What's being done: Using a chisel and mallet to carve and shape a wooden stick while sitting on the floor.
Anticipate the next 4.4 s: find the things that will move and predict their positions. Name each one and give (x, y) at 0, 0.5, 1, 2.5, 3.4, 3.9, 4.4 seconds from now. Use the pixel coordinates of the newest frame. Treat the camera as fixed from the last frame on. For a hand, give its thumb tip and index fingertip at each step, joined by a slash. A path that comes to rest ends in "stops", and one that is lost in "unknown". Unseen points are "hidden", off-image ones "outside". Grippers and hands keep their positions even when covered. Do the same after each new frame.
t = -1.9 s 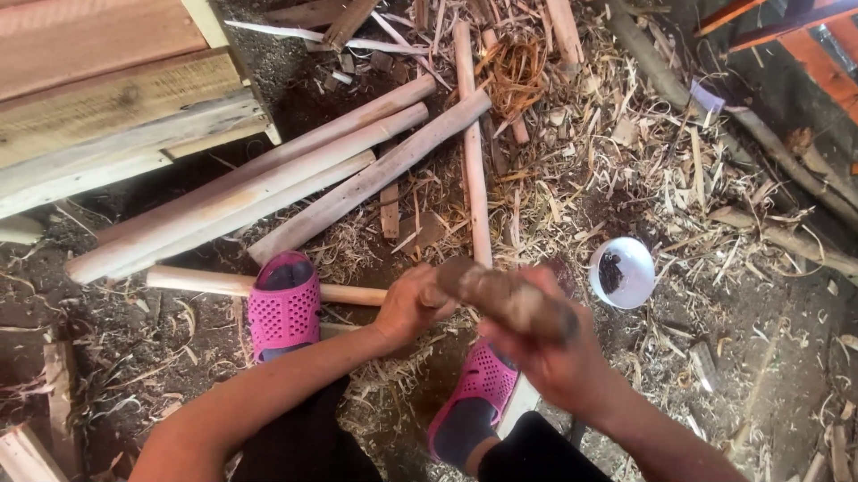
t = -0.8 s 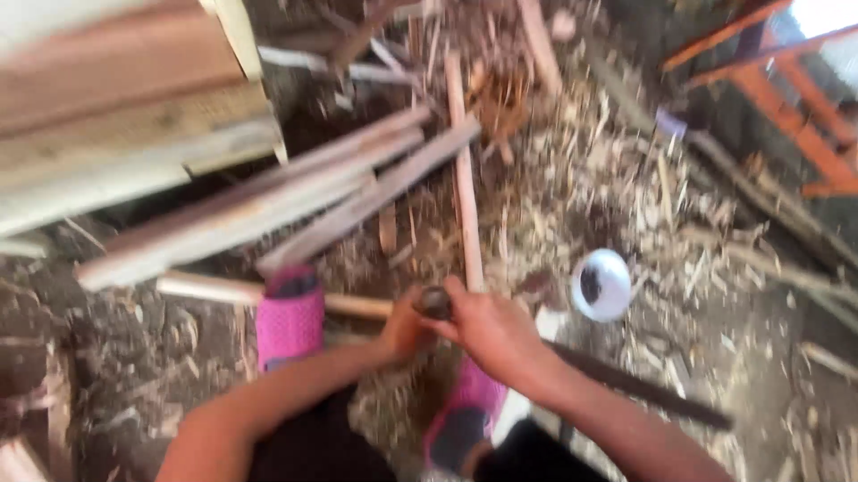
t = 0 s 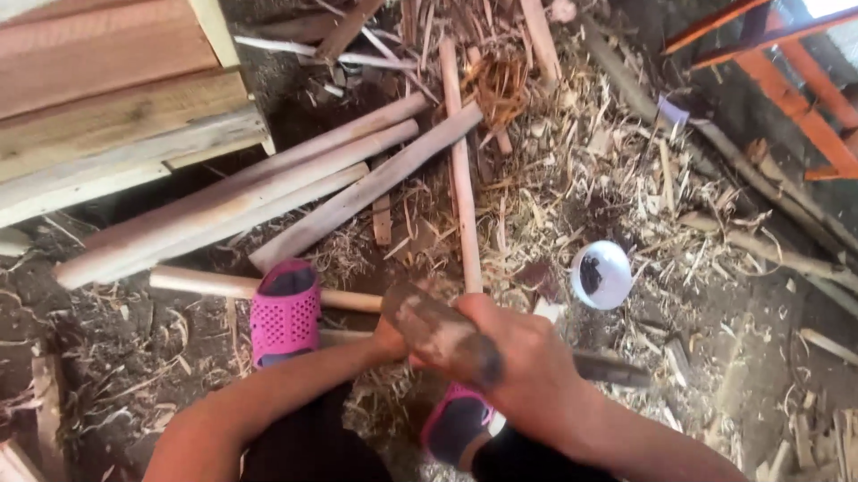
ball-peen hammer: (469, 341) (519, 342) (535, 346) (499, 377) (502, 375) (494, 369) (488, 362)
wooden-handled chisel: hidden hidden hidden (407, 302) (436, 269) (419, 280) (422, 293)
left hand: (432, 308)/(440, 297) (444, 327)/(441, 289) (438, 324)/(440, 300) (403, 314)/(411, 303) (470, 278)/(452, 277) (445, 290)/(439, 290) (449, 297)/(441, 292)
right hand: (428, 345)/(449, 309) (446, 334)/(448, 303) (461, 321)/(459, 296) (495, 394)/(496, 384) (496, 390)/(497, 379) (487, 384)/(484, 367) (481, 378)/(484, 360)

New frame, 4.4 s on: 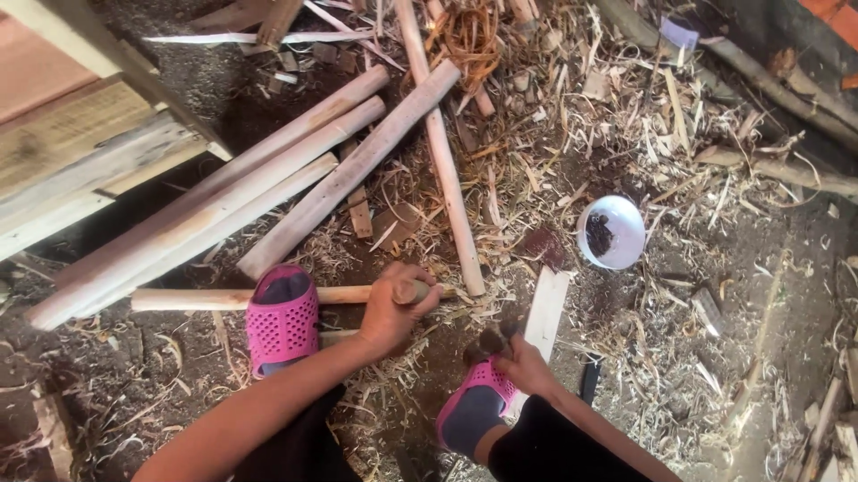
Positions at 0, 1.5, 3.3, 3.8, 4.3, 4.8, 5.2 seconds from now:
ball-peen hammer: (499, 348) (521, 332) (517, 336) (535, 284) (546, 383) (542, 392) (538, 390)
wooden-handled chisel: (412, 291) hidden hidden (450, 337) (440, 338) (445, 343) (445, 343)
left hand: (440, 292)/(432, 287) (442, 298)/(420, 274) (447, 322)/(420, 281) (446, 349)/(434, 334) (405, 350)/(402, 324) (369, 300)/(364, 290) (405, 331)/(397, 324)
right hand: (492, 366)/(495, 346) (450, 300)/(437, 285) (453, 309)/(436, 291) (520, 308)/(529, 307) (525, 386)/(531, 378) (521, 395)/(523, 379) (518, 392)/(518, 386)

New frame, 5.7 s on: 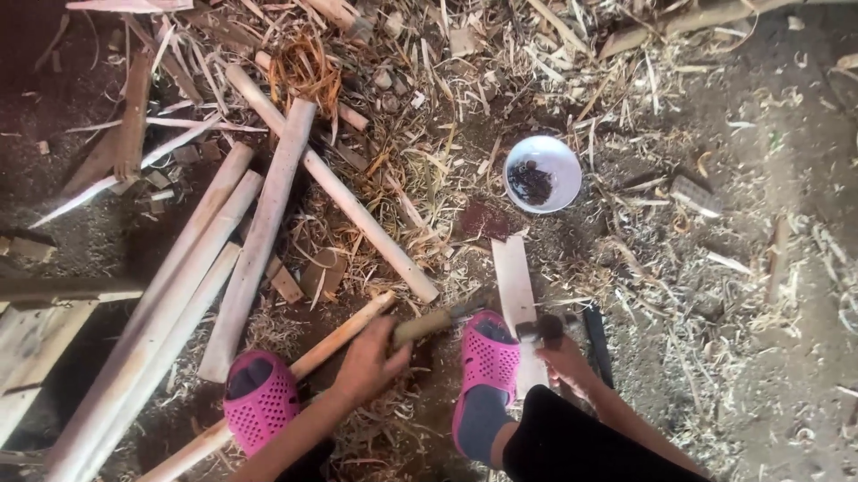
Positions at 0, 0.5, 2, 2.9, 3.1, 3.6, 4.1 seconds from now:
ball-peen hammer: (554, 341) (548, 347) (513, 306) (513, 306) (513, 306) (516, 310) (515, 323)
wooden-handled chisel: (432, 323) (350, 295) (350, 321) (288, 341) (291, 337) (316, 324) (321, 333)
slim peeled wooden pole: (330, 181) (330, 181) (330, 181) (312, 176) (323, 162) (320, 175) (320, 175)
left hand: (404, 345)/(400, 323) (339, 275)/(341, 283) (284, 304)/(309, 305) (221, 359)/(244, 352) (229, 349)/(245, 343) (296, 335)/(283, 321) (330, 345)/(309, 329)
right hand: (536, 357)/(535, 345) (529, 355)/(536, 358) (449, 327)/(445, 314) (398, 298)/(367, 289) (411, 271)/(402, 266) (476, 319)/(470, 305) (511, 342)/(522, 335)

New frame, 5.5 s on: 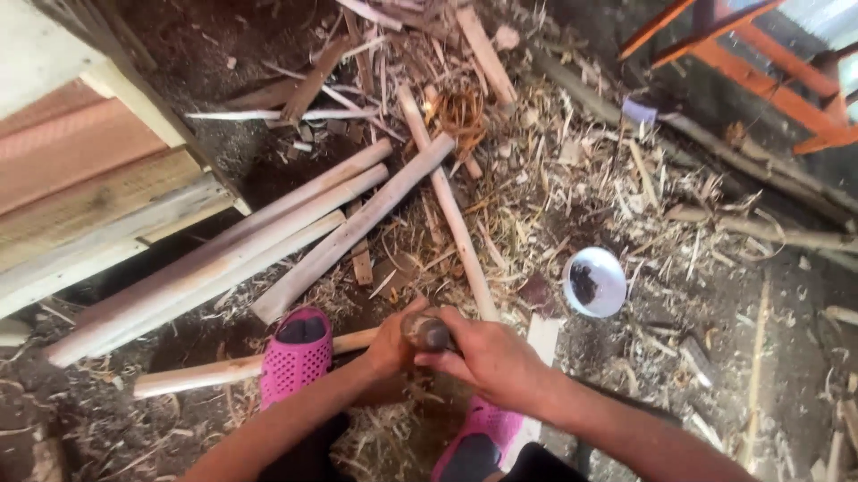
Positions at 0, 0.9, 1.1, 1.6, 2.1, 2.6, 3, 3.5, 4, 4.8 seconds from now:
ball-peen hammer: (509, 367) (523, 359) (478, 368) (520, 361) (517, 365) (529, 368) (517, 362) (527, 371) (514, 373) (518, 364)
wooden-handled chisel: hidden hidden hidden hidden hidden hidden hidden (380, 310) (379, 337) (356, 342)
pale wooden stick with carved end: (284, 360) (284, 360) (284, 360) (284, 360) (284, 360) (284, 360) (284, 360) (284, 360) (284, 360) (305, 344)
left hand: (438, 335)/(445, 325) (448, 337)/(449, 311) (437, 343)/(438, 316) (429, 361)/(429, 337) (426, 341)/(423, 323) (435, 362)/(424, 323) (428, 360)/(421, 326) (389, 301)/(387, 300) (359, 311)/(364, 318) (341, 318)/(342, 320)
right hand: (422, 357)/(431, 328) (396, 353)/(412, 332) (390, 392)/(390, 326) (411, 383)/(402, 348) (408, 367)/(413, 337) (433, 356)/(437, 334) (439, 358)/(426, 326) (512, 372)/(514, 355) (504, 374)/(502, 380) (438, 340)/(445, 335)

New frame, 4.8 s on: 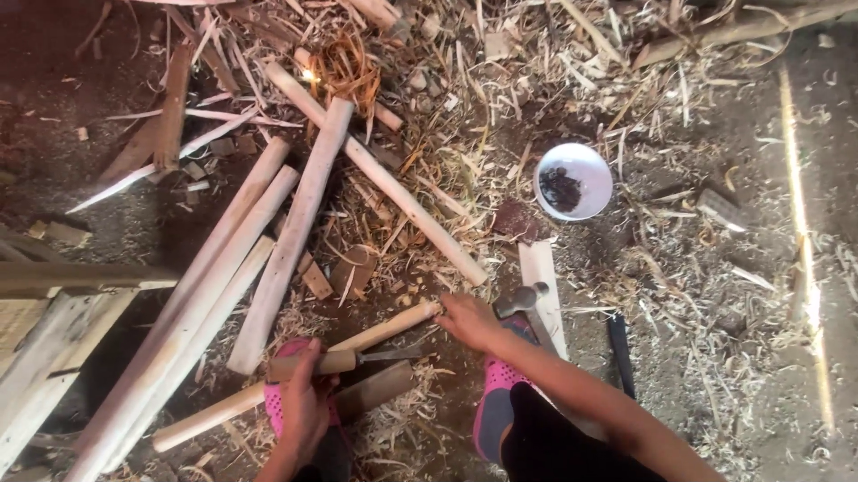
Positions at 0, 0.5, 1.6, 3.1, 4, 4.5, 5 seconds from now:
ball-peen hammer: (528, 309) (528, 309) (528, 309) (525, 316) (442, 315) (404, 390) (470, 353)
wooden-handled chisel: (341, 361) (339, 364) (345, 352) (386, 318) (421, 305) hidden hidden
pale wooden stick with carved end: (302, 375) (296, 377) (300, 366) (279, 363) stops
left hand: (314, 346)/(320, 345) (314, 349)/(316, 349) (320, 342)/(321, 341) (411, 309)/(402, 308) (434, 298)/(426, 299) (426, 296)/(420, 293) (428, 306)/(422, 283)
right hand: (437, 315)/(445, 306) (435, 312)/(433, 297) (443, 298)/(436, 302) (524, 336)/(533, 320) (422, 351)/(437, 328) (372, 415)/(389, 368) (357, 372)/(376, 340)

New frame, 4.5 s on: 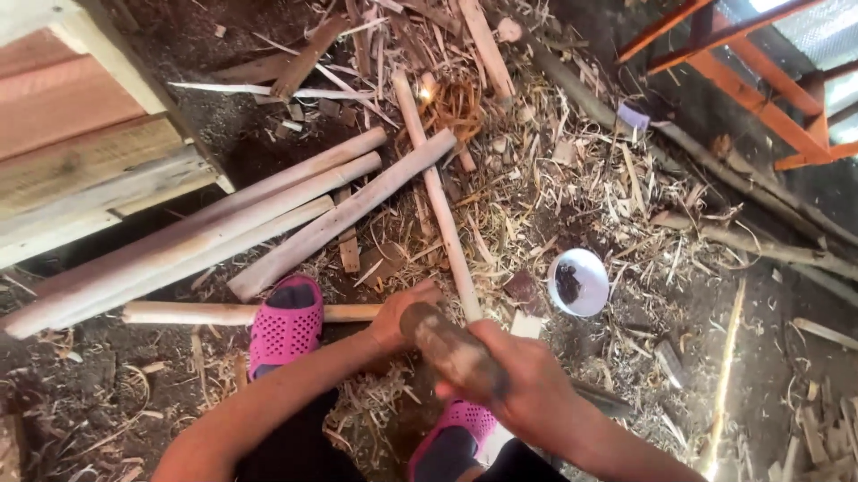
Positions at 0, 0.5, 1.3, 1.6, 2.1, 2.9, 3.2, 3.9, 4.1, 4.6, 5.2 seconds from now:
ball-peen hammer: (476, 361) (525, 359) (513, 354) (484, 356) (485, 358) (494, 362) (547, 370) (552, 387) (525, 361) (516, 363) (517, 376)
wooden-handled chisel: hidden hidden hidden hidden hidden hidden hidden hidden (432, 335) (427, 322) (433, 362)
left hand: (444, 320)/(441, 315) (441, 329)/(443, 308) (436, 318)/(438, 319) (409, 317)/(417, 316) (382, 327)/(402, 324) (449, 369)/(450, 344) (437, 374)/(442, 337) (451, 347)/(450, 329) (453, 345)/(440, 334) (440, 331)/(444, 334) (444, 368)/(450, 364)
right hand: (439, 373)/(452, 346) (418, 340)/(430, 325) (413, 347)/(415, 309) (404, 346)/(410, 311) (398, 353)/(408, 328) (438, 354)/(437, 318) (459, 353)/(460, 335) (472, 365)/(466, 342) (479, 345)/(482, 330) (502, 362)/(500, 372) (501, 380)/(503, 393)

